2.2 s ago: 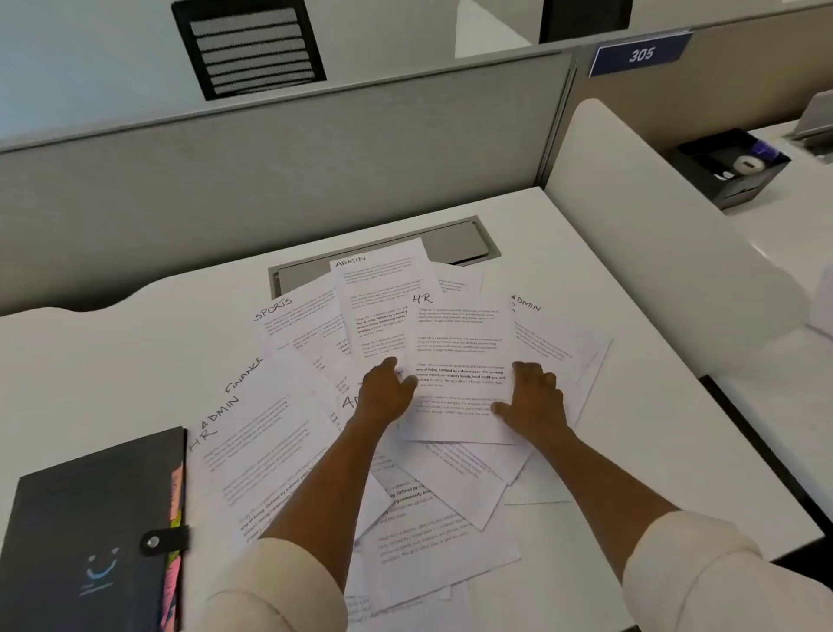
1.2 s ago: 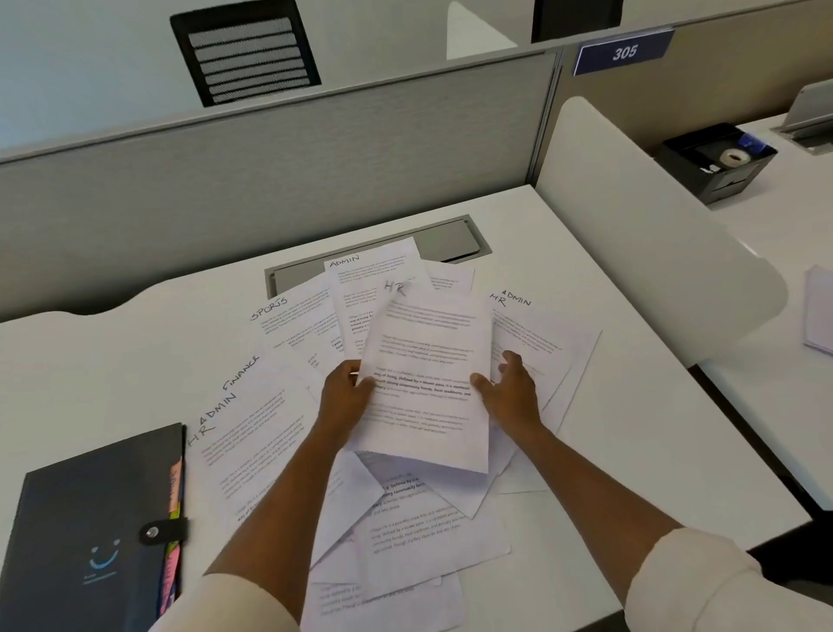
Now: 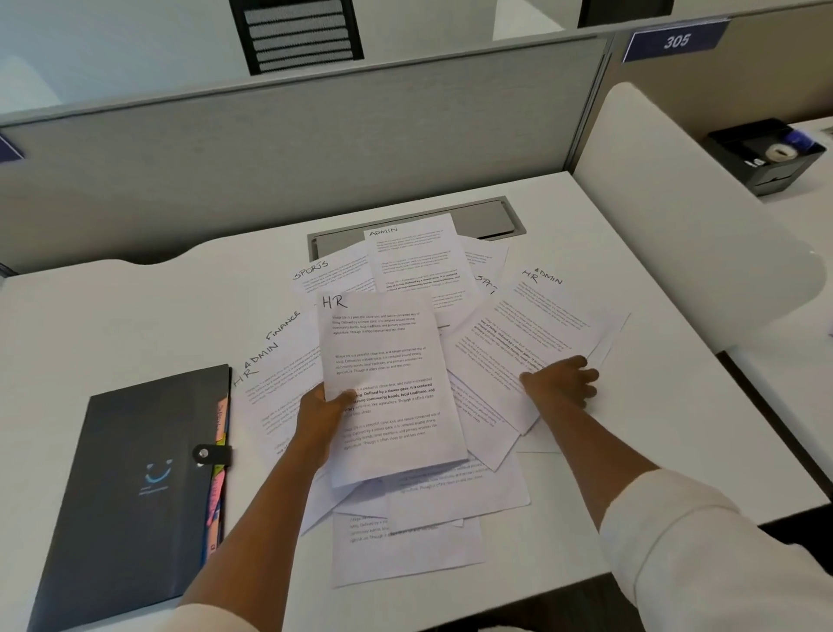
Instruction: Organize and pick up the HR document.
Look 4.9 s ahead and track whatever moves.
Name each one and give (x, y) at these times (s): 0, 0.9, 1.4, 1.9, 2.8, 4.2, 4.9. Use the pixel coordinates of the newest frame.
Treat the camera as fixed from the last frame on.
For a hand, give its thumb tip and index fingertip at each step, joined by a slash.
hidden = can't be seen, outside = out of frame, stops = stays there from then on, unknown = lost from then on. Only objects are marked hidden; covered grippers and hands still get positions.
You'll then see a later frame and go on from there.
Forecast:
white sheet marked HR: (389, 384) (375, 389) (356, 402) hidden hidden hidden hidden
white sheet marked HR: (517, 347) (524, 308) (439, 375) (414, 387) (411, 342) (384, 379) (370, 381)
white sheet marked HR: hidden (519, 394) (519, 394) (519, 394) (519, 394) (519, 394) (494, 385)
left hand: (354, 392)/(350, 382) (338, 387)/(339, 385) (361, 385)/(368, 386) (373, 390)/(369, 383) (363, 360)/(360, 346) (348, 388)/(348, 389) (334, 393)/(334, 389)
right hand: (522, 382)/(580, 368) (554, 340)/(554, 333) (481, 390)/(478, 383) (457, 398)/(458, 387) (448, 344)/(456, 328) (507, 378)/(539, 372) (511, 392)/(565, 360)

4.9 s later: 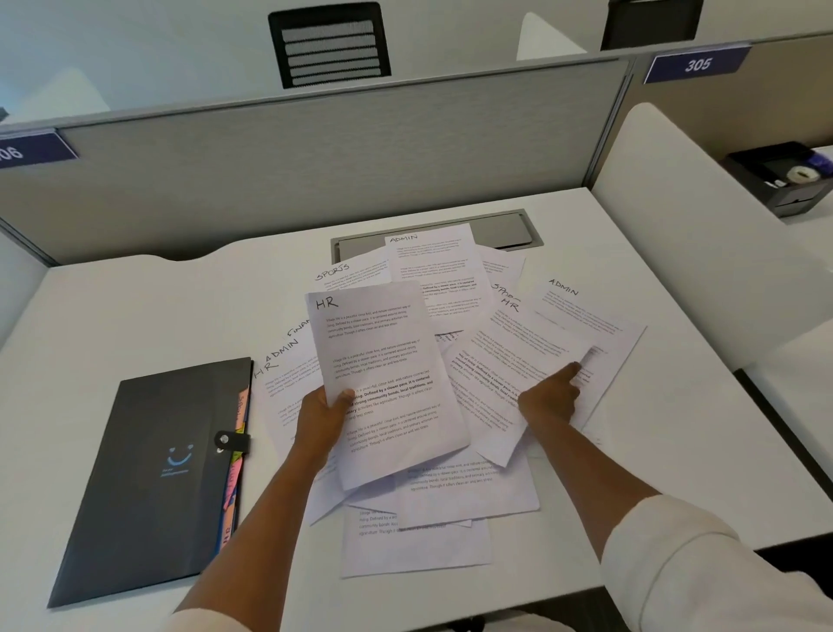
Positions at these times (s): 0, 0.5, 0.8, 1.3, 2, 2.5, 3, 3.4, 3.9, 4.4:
white sheet marked HR: (385, 379) (384, 391) (393, 391) (367, 367) hidden hidden hidden hidden hidden hidden
white sheet marked HR: (510, 374) (555, 317) (508, 346) (452, 406) (426, 375) (432, 355) (449, 341) (467, 353) (370, 382) (226, 420)
left hand: (351, 388)/(351, 385) (347, 395)/(346, 390) (367, 386)/(370, 383) (389, 381)/(391, 379) (393, 369)/(390, 360) (396, 366)/(391, 349) (405, 361)/(395, 345) (418, 360)/(415, 347) (351, 381)/(348, 376) (244, 426)/(243, 419)
right hand: (523, 397)/(578, 368) (577, 339)/(581, 335) (536, 353)/(537, 343) (481, 384)/(481, 377) (470, 361)/(485, 340) (470, 356)/(474, 344) (482, 354)/(483, 341) (494, 366)/(501, 348) (471, 377)/(462, 376) (402, 404)/(409, 394)

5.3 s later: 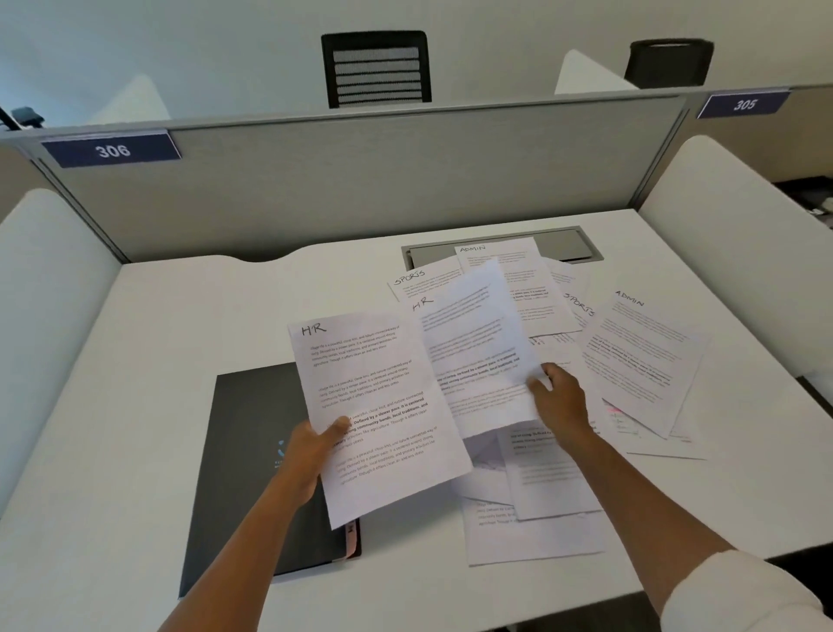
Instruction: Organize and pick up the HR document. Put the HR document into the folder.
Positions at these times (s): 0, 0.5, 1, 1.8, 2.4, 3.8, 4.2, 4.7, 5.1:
white sheet marked HR: (377, 410) (405, 413) (374, 390) hidden hidden hidden hidden hidden hidden
white sheet marked HR: (475, 352) (511, 333) (457, 410) (482, 397) (573, 354) (591, 352) (553, 362) (478, 400) (454, 438)
left hand: (351, 421)/(350, 413) (373, 413)/(377, 407) (404, 403)/(403, 398) (435, 390)/(431, 384) (479, 374)/(476, 351) (500, 383)/(492, 377) (473, 390)/(467, 386) (377, 430)/(378, 417) (330, 476)/(290, 458)
right hand: (532, 378)/(534, 371) (558, 371)/(555, 365) (509, 426)/(507, 416) (516, 402)/(529, 386) (556, 358)/(564, 345) (566, 387)/(574, 370) (543, 381)/(540, 370) (496, 408)/(492, 397) (486, 430)/(480, 416)

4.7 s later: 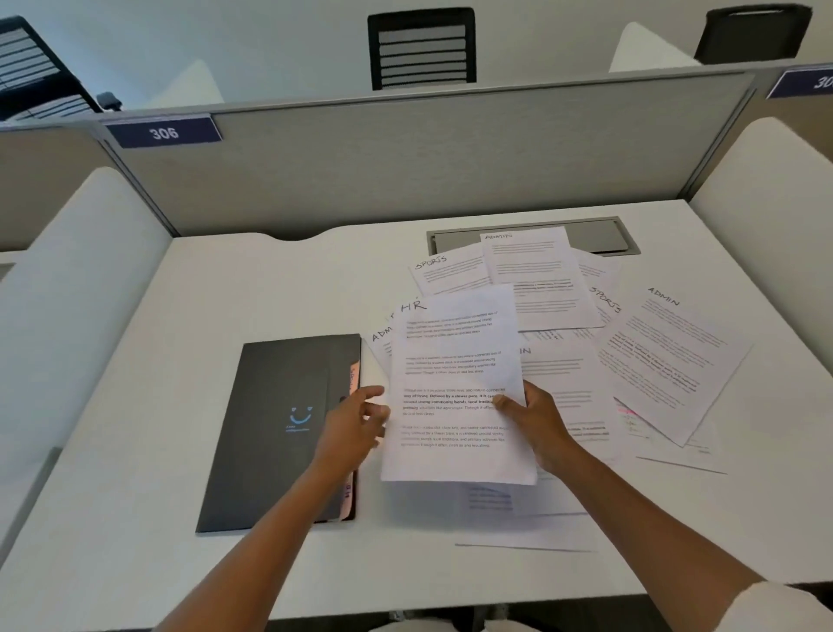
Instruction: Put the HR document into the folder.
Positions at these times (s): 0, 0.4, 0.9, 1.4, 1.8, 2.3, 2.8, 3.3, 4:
white sheet marked HR: (457, 384) (444, 414) (443, 406) (436, 394) (429, 395) (432, 397) (438, 400) (433, 397) (429, 403)
black folder with smiley logo: (286, 427) (286, 427) (287, 426) (275, 423) (266, 417) (271, 416) (268, 412) (277, 409) (276, 404)
left hand: (375, 406)/(378, 394) (331, 444)/(298, 424) (345, 454)/(306, 400) (323, 427)/(317, 423) (319, 447)/(300, 398) (319, 442)/(304, 417) (309, 459)/(287, 401) (302, 457)/(319, 397) (324, 461)/(296, 416)
right hand: (495, 397)/(493, 386) (482, 417)/(479, 403) (479, 421)/(481, 408) (472, 407)/(474, 395) (468, 407)/(468, 395) (473, 411)/(473, 399) (477, 411)/(477, 400) (471, 409)/(473, 398) (468, 417)/(469, 405)

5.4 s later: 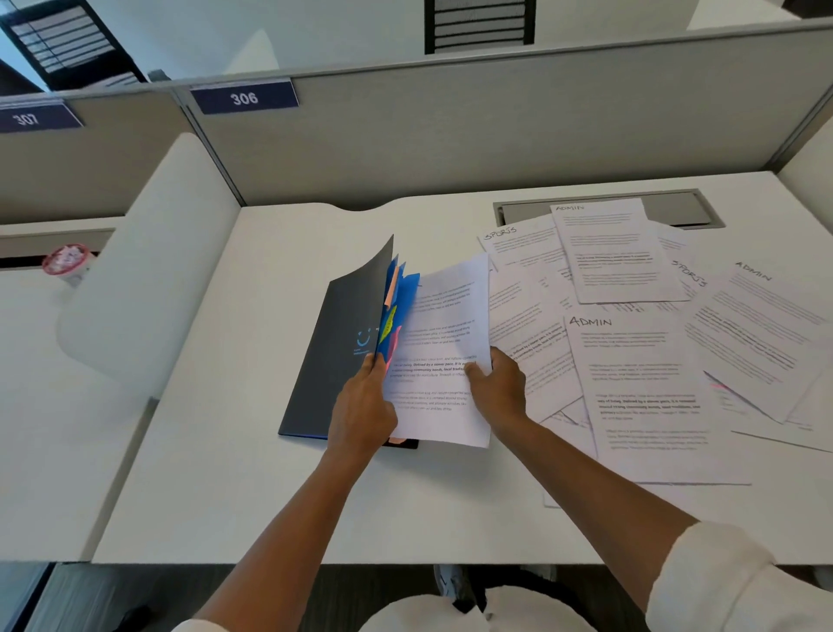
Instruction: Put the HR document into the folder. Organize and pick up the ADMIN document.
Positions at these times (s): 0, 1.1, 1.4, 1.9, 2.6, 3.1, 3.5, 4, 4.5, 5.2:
white sheet marked HR: (439, 352) (408, 391) (407, 387) hidden hidden hidden hidden hidden hidden hidden
white sheet marked ADMIN: (647, 391) (647, 391) (647, 391) (647, 391) (647, 391) (647, 391) (647, 391) (651, 392) (619, 383) (611, 382)
white sheet marked ADMIN: (758, 339) (758, 339) (758, 339) (758, 339) (758, 339) (758, 339) (758, 339) (758, 339) (758, 339) (741, 333)
left hand: (393, 396)/(382, 357) (407, 376)/(387, 345) (410, 372)/(387, 341) (422, 398)/(402, 351) (456, 381)/(456, 380) (550, 388)/(554, 389) (601, 388)/(573, 367) (618, 394)/(610, 386) (581, 386)/(575, 375) (569, 384)/(563, 374)
right hand: (472, 359)/(476, 350) (398, 357)/(405, 355) (402, 353)/(409, 346) (432, 354)/(440, 342) (471, 375)/(459, 377) (624, 392)/(617, 392) (677, 410)/(705, 381) (675, 417)/(700, 389) (758, 381)/(809, 374) (789, 379)/outside

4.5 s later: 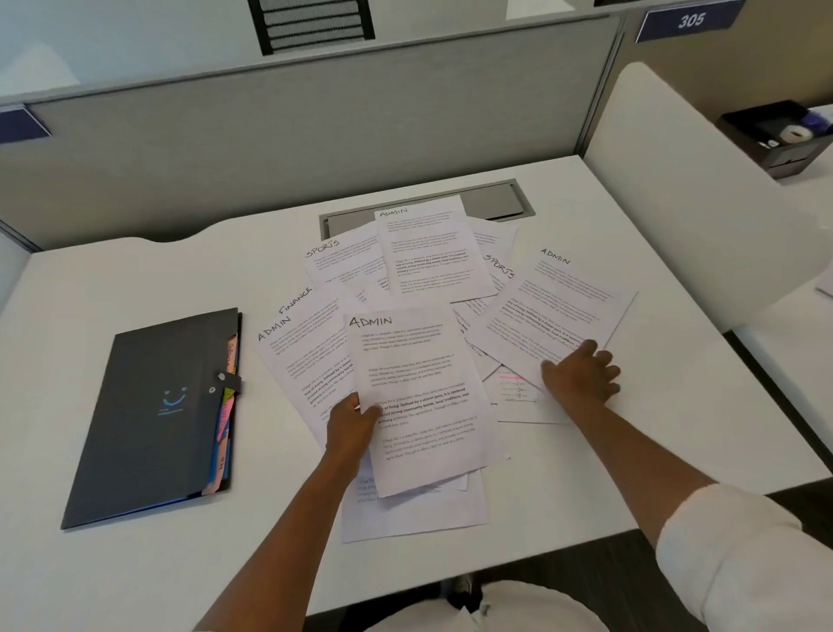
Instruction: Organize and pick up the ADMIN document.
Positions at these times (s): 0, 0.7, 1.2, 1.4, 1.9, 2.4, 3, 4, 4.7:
white sheet marked ADMIN: (419, 395) (414, 394) (419, 393) (419, 395) (361, 395) (333, 360) (293, 308) hidden hidden
white sheet marked ADMIN: (552, 321) (552, 316) (551, 291) (536, 288) (435, 382) (418, 383) (401, 316) (371, 342) (361, 352)
left hand: (377, 406)/(376, 394) (367, 406)/(366, 395) (370, 402)/(370, 391) (369, 404)/(369, 393) (367, 400)/(371, 395) (372, 408)/(373, 393) (353, 361)/(348, 346) (337, 364)/(335, 360) (332, 359)/(329, 356)
right hand: (547, 368)/(588, 353) (573, 361)/(610, 334) (606, 326)/(606, 319) (587, 326)/(589, 320) (486, 391)/(488, 387) (457, 386)/(470, 370) (434, 313)/(442, 296) (429, 309)/(424, 315) (451, 286)/(484, 263)

